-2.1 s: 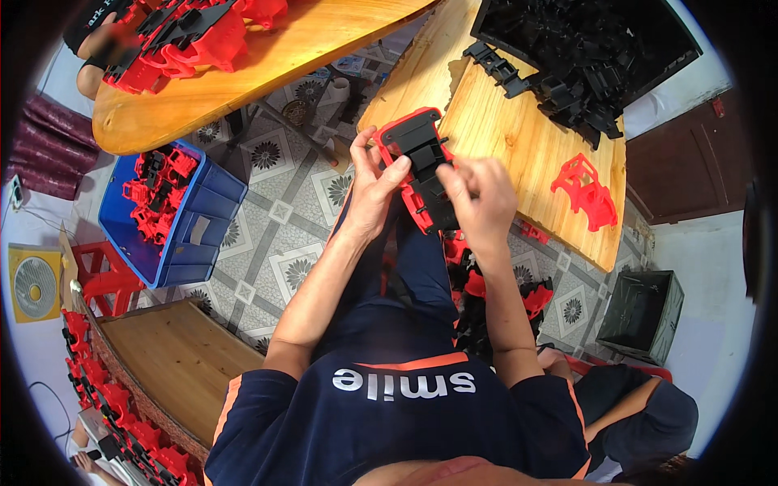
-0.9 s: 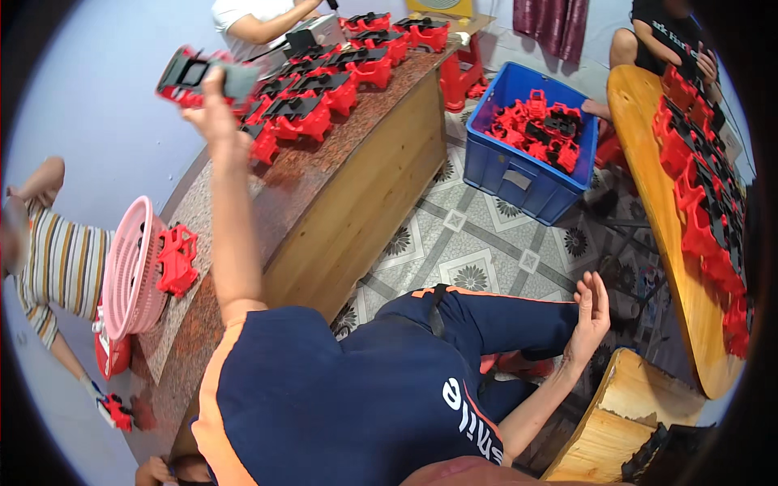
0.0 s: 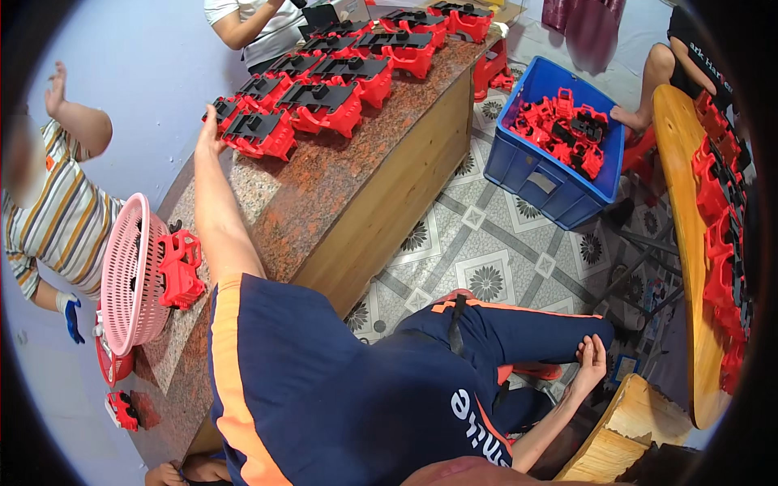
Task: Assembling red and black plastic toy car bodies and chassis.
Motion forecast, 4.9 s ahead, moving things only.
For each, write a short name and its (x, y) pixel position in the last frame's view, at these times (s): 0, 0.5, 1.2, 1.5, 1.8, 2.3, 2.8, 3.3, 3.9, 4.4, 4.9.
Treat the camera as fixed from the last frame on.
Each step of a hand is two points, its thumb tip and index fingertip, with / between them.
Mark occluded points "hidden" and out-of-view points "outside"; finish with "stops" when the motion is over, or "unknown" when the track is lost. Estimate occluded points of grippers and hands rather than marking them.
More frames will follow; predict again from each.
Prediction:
red toy car body: outside outside outside outside (585, 433) (578, 393) (587, 398) (600, 403) (604, 403) (595, 405) (623, 354)
black toy car chassis: (647, 466) (647, 466) (642, 454) (636, 452) (636, 452) (618, 456) (607, 455) (625, 435) (616, 419) (604, 416) (632, 366)
left hand: (217, 98)/(231, 108) (605, 81)/(625, 39) (589, 460)/(608, 453) (576, 480)/(605, 464) (613, 433)/(628, 404) (604, 383)/(605, 380) (618, 377)/(618, 376) (621, 395)/(632, 367) (621, 412)/(637, 372) (631, 399)/(634, 390) (645, 367)/(657, 316)
right hand: (591, 346)/(594, 338) (587, 384)/(598, 383) (623, 465)/(633, 475) outside (589, 471)/(596, 467) (611, 470)/(607, 462) (611, 460)/(616, 453) (598, 446)/(610, 453) (597, 431)/(612, 439) (631, 412)/(635, 406) (610, 387)/(627, 372)

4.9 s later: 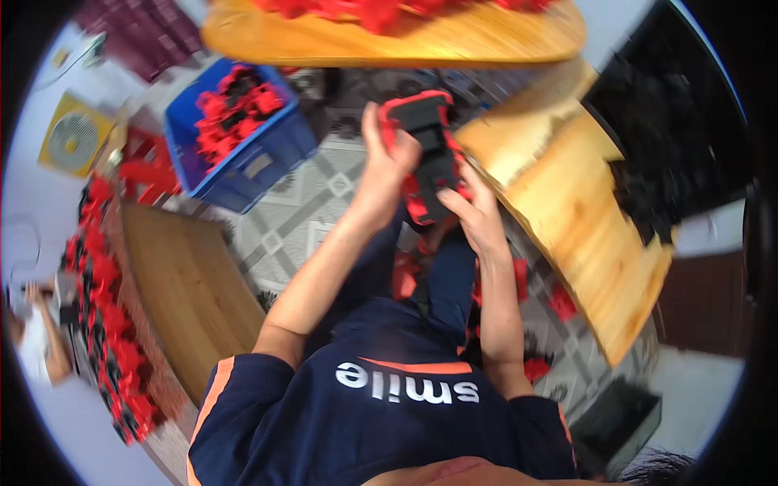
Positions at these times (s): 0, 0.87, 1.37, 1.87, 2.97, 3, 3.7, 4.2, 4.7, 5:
red toy car body: (418, 160) hidden (163, 447) hidden hidden hidden hidden hidden hidden hidden
black toy car chassis: (427, 158) hidden (154, 446) hidden hidden hidden hidden hidden hidden hidden
red toy car body: hidden hidden hidden hidden hidden hidden (516, 348) (541, 216) (497, 186) (497, 213)
red toy car body: hidden hidden hidden hidden hidden hidden (502, 341) (606, 161) (566, 135) (566, 135)
right hand: (443, 193)/(449, 155) (394, 174)/(387, 162) (426, 181)/(421, 172) (466, 205)/(472, 192) (504, 301)/(510, 302) (501, 297)/(508, 298) (519, 357)/(529, 356) (571, 196)/(590, 187) (617, 177)/(629, 172) (617, 222)/(626, 226)

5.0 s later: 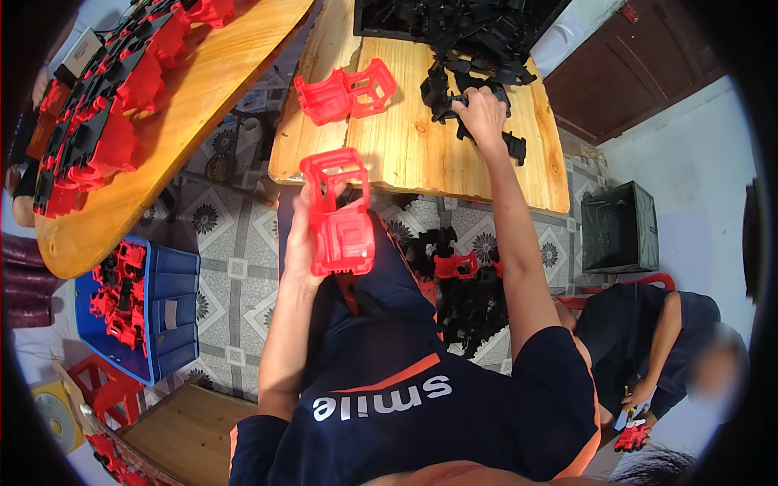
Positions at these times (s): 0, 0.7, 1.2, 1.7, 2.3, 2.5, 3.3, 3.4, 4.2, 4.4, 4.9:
red toy car body: (339, 213) (342, 203) (338, 210) (348, 203) (66, 261) (61, 216) (52, 175) (49, 170) (29, 201) stops
black toy car chassis: (481, 97) (352, 202) (340, 217) (350, 213) (54, 270) (43, 216) (37, 173) (36, 166) (23, 191) stops
red and black toy car: hidden (100, 148) (100, 148) (100, 148) (100, 148) (100, 148) (100, 148) (100, 148) (50, 176) stops
red and black toy car: hidden hidden hidden hidden (121, 78) (121, 78) (88, 98) (83, 97) (55, 126) stops
red and black toy car: hidden hidden hidden hidden hidden hidden (209, 3) (209, 3) (209, 3) (209, 3) (215, 21)
left hand: (298, 196)/(320, 169) (324, 193)/(308, 161) (345, 201)/(311, 164) (371, 220)/(298, 159) (49, 272)/(42, 270) (36, 217)/(36, 210) (64, 158)/(46, 161) (59, 154)/(38, 160) (79, 168)/(52, 155) (101, 145)/(50, 135) (233, 44)/(173, 28)
right hand: (457, 103)/(469, 97) (379, 230)/(367, 207) (375, 213)/(375, 183) (350, 161)/(343, 138) (132, 128)/(137, 35) (140, 81)/(159, 15) (102, 68)/(135, 29) (97, 67)/(127, 31) outside outside outside

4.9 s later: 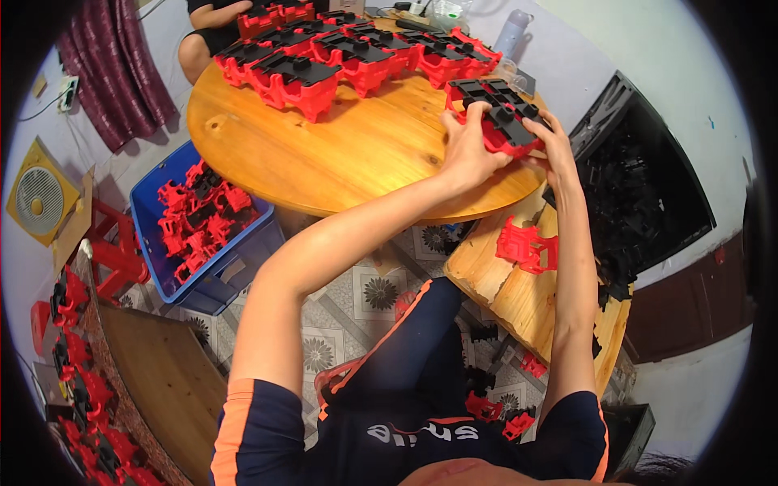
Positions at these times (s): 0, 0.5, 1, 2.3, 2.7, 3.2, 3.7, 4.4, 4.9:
red toy car body: (528, 247) (528, 247) (528, 247) (528, 247) (528, 247) (517, 255) (544, 352) (533, 340) (524, 338)
black toy car chassis: (587, 333) (587, 333) (587, 333) (587, 333) (590, 329) (597, 334) (597, 334) (579, 334) (532, 340)
red and black toy car: (489, 119) (294, 143) (216, 93) hidden hidden hidden hidden hidden hidden
red and black toy car: (515, 107) (435, 99) (443, 82) hidden hidden hidden hidden hidden hidden
left hand: (505, 161)/(475, 102) (331, 172)/(268, 138) (235, 97)/(200, 87) (462, 312)/(471, 288) (525, 217)/(519, 188) (485, 243)/(487, 235) (513, 344)/(516, 311) (499, 321)/(505, 305) (511, 333)/(510, 303)
right hand: (524, 118)/(534, 110) (449, 100)/(464, 90) (455, 77)/(482, 80) (531, 415)/(542, 416) (581, 347)/(595, 340) (590, 344)/(596, 343) (544, 319)/(544, 309) (574, 350)/(582, 340) (525, 364)/(540, 351)

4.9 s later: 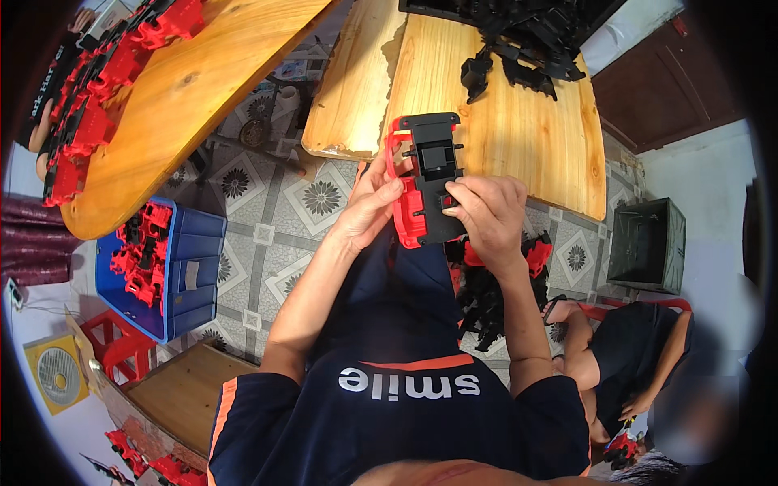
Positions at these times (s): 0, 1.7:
left hand: (400, 181)/(403, 142) (207, 47)/(201, 42)
right hand: (451, 209)/(455, 187) (450, 270)/(447, 260)

